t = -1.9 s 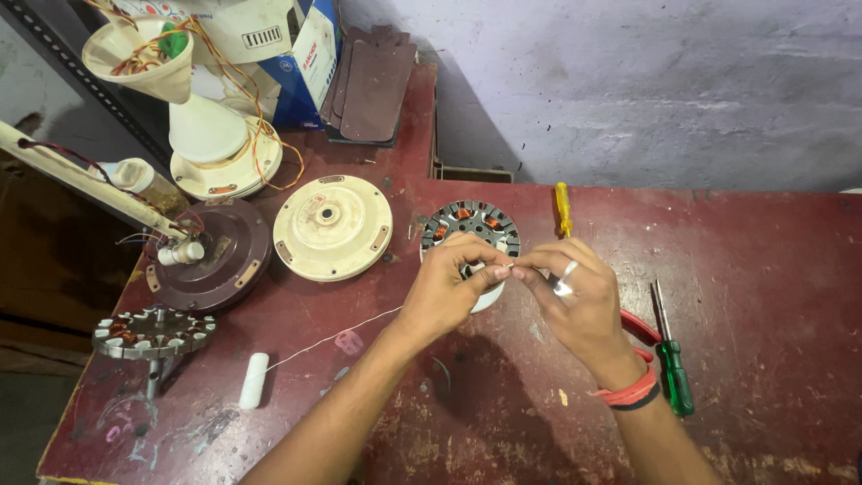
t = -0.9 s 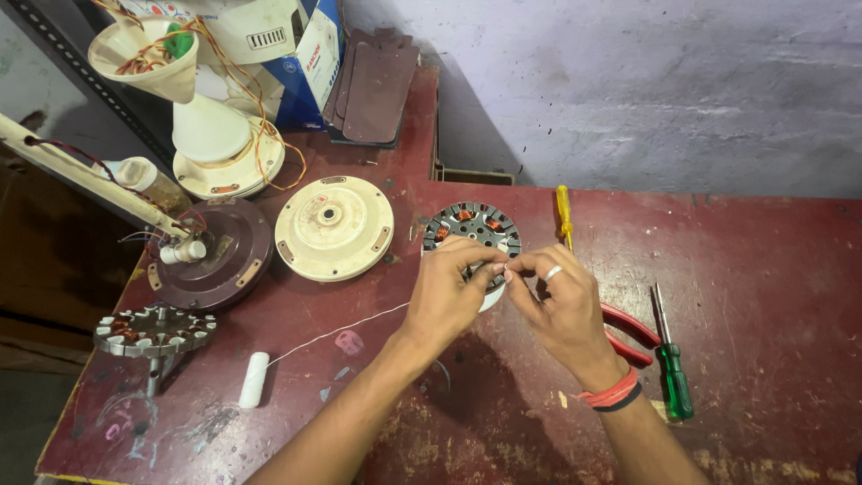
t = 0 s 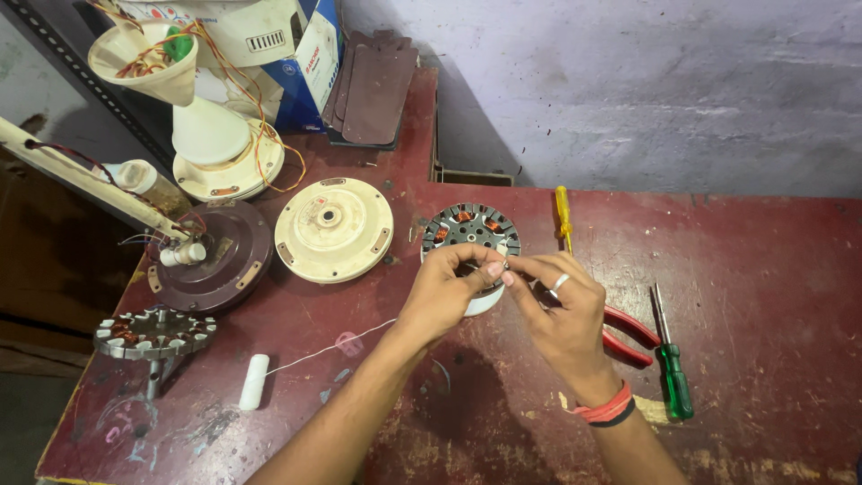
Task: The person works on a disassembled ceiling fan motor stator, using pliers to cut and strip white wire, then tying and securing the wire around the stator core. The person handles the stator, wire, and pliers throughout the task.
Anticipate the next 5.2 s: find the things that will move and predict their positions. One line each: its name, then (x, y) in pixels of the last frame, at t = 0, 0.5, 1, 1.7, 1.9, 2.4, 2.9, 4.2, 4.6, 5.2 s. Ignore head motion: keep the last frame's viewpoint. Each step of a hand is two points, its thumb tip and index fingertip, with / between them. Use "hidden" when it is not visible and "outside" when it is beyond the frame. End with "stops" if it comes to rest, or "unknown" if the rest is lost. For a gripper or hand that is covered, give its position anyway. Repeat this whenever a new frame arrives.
length of white thread: (374, 327) (374, 334) (376, 338) (377, 305) (376, 330) (375, 338) (378, 339) (383, 332) (384, 329) (380, 320)
left hand: (502, 266)/(506, 266) (501, 270)/(505, 268) (513, 269)/(521, 263) (511, 279)/(516, 275) (511, 286)/(515, 280) (508, 287)/(513, 280) (513, 287)/(514, 280) (498, 283)/(497, 284) (489, 251)/(482, 284) (473, 253)/(468, 276)
right hand: (507, 275)/(512, 258) (510, 269)/(520, 267) (540, 257)/(545, 256) (546, 290)/(539, 288) (532, 312)/(542, 274) (524, 296)/(528, 278) (529, 301)/(544, 267) (518, 282)/(533, 293) (528, 268)/(518, 269) (501, 265)/(504, 265)

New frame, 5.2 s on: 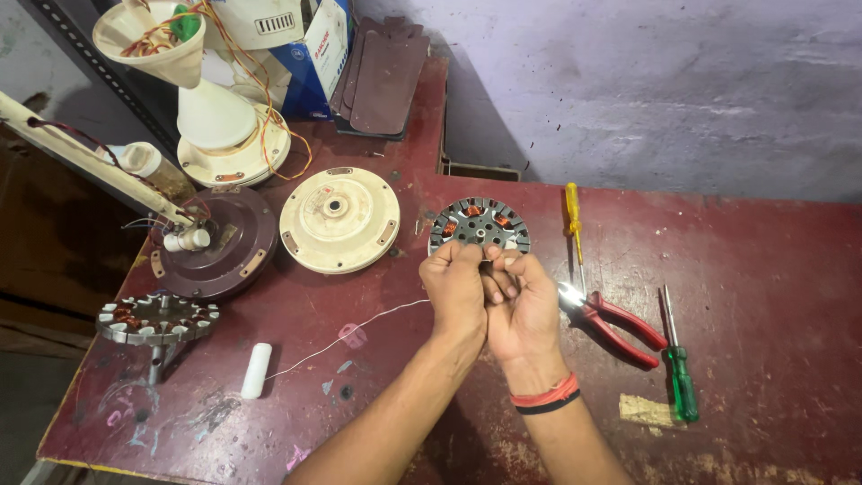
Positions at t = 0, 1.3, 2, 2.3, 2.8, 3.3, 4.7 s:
red-handled cutting pliers: (601, 319) (597, 318) (600, 324) (577, 326) (551, 311) (558, 311) (545, 326)
left hand: (480, 248)/(474, 271) (509, 279)/(512, 282) (504, 266)/(510, 270) (502, 260)/(507, 266) (509, 261)/(511, 271) (518, 270)/(518, 280) (519, 282)/(516, 287)
right hand: (508, 261)/(510, 262) (624, 322)/(635, 297) (613, 357)/(592, 341) (583, 387)/(565, 317) (561, 351)/(560, 309) (568, 345)/(567, 310) (555, 360)/(545, 326)

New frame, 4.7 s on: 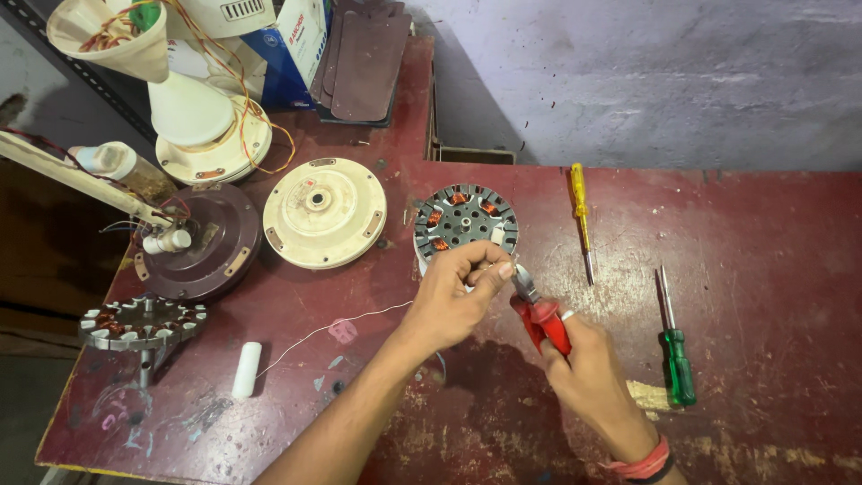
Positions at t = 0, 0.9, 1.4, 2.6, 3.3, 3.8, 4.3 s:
red-handled cutting pliers: (540, 313) (551, 304) (540, 318) (617, 329) stops
white thread spool: (246, 369) (246, 369) (246, 369) (246, 369) (246, 369) (353, 450) (282, 337)
length of white thread: (373, 313) (374, 314) (380, 289) (364, 318) (364, 318) (400, 358) (504, 417)
left hand: (510, 269)/(509, 274) (514, 271)/(512, 278) (507, 274)/(505, 282) (435, 344)/(442, 321) (324, 327)/(287, 293) (365, 430)/(391, 425) (330, 306)/(332, 282)
right hand: (552, 345)/(542, 311) (565, 332)/(565, 282) (524, 335)/(532, 309) (611, 356)/(645, 324) (522, 348)/(533, 323) (417, 434)/(415, 339) (580, 406)/(568, 414)

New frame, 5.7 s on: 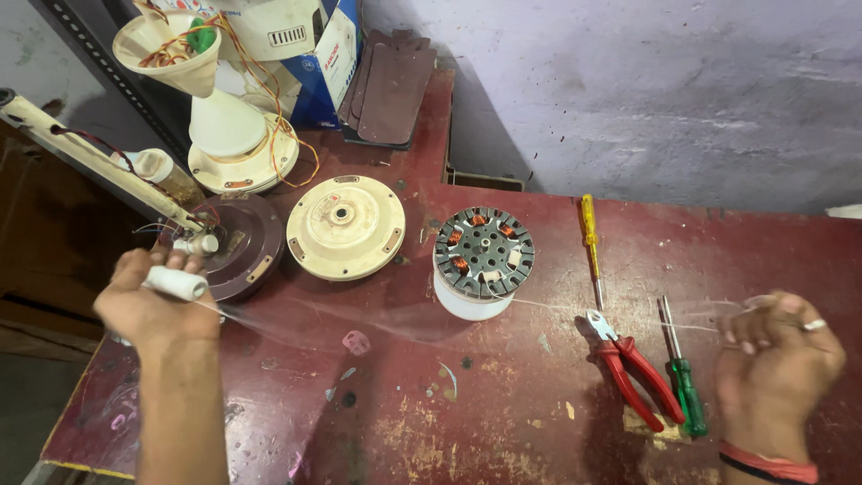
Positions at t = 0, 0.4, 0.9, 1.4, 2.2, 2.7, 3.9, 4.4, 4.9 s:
white thread spool: (176, 283) (164, 289) (434, 281) (393, 253) (295, 253) (151, 274) (347, 354) (374, 287) (337, 297)
length of white thread: (566, 310) (542, 316) (488, 346) (523, 319) (545, 300) (557, 307) (652, 304) (552, 312) (546, 314)
left hand: (139, 255)/(137, 260) (115, 252)/(113, 244) (416, 224)/(419, 216) (367, 215)/(366, 215) (266, 220)/(265, 222) (100, 244)/(104, 250) (304, 292)/(311, 268) (337, 228)/(340, 226) (319, 256)/(310, 253)
right hand: (787, 296)/(766, 321) (710, 329)/(728, 313) (493, 354)/(474, 368) (563, 338)/(552, 347) (672, 316)/(658, 320) (764, 326)/(773, 335) (536, 369)/(533, 368) (548, 352)/(531, 371) (553, 345)/(546, 353)

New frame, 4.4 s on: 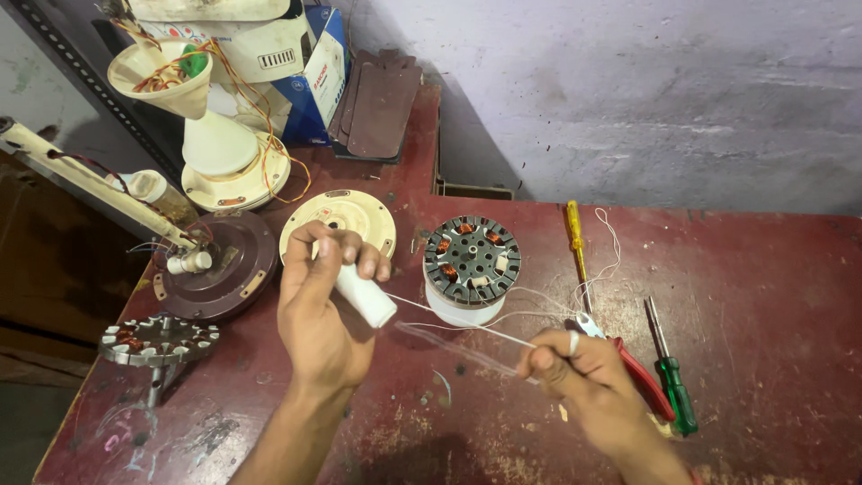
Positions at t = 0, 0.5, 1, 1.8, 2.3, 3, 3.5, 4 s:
red-handled cutting pliers: (621, 356) (621, 356) (621, 356) (621, 356) (621, 356) (608, 368) (627, 399) (458, 389)
white thread spool: (364, 295) (330, 309) (284, 322) (310, 341) stops
length of white thread: (536, 313) (535, 318) (535, 323) (545, 343) (533, 351) (531, 348) (538, 356) (533, 350)
left hand: (328, 240)/(331, 239) (313, 269)/(304, 267) (295, 306)/(292, 303) (518, 386)/(529, 392) (374, 362)/(371, 365) (352, 301)/(354, 319) (379, 306)/(388, 315) (413, 320)/(419, 329)
right hand: (540, 355)/(524, 376) (545, 350)/(539, 358) (678, 340)/(663, 344) (621, 377)/(608, 374) (603, 422)/(615, 430) (626, 405)/(645, 389) outside/(620, 418) (486, 462)/(438, 400)

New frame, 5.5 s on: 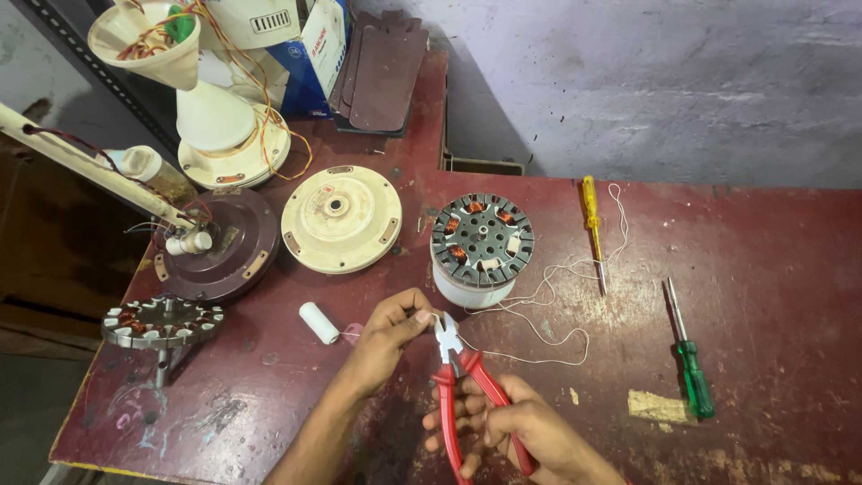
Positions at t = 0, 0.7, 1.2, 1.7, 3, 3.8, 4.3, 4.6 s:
red-handled cutting pliers: (465, 379) (458, 378) (561, 340) (630, 350) (636, 355) stops
white thread spool: (318, 322) (318, 322) (318, 322) (318, 322) (433, 315) (431, 277) (429, 346) (349, 279)
left hand: (430, 311)/(432, 324) (428, 320)/(425, 332) (400, 321)/(400, 325) (234, 327)/(237, 328) (418, 319)/(423, 287) (428, 286)/(430, 265) (412, 335)/(425, 313) (343, 286)/(333, 270)
right hand: (492, 435)/(443, 377) (444, 419)/(430, 404) (543, 374)/(560, 338) (620, 380)/(659, 358) (442, 369)/(444, 313) (467, 345)/(467, 377) (453, 322)/(443, 339) (482, 371)/(471, 364)

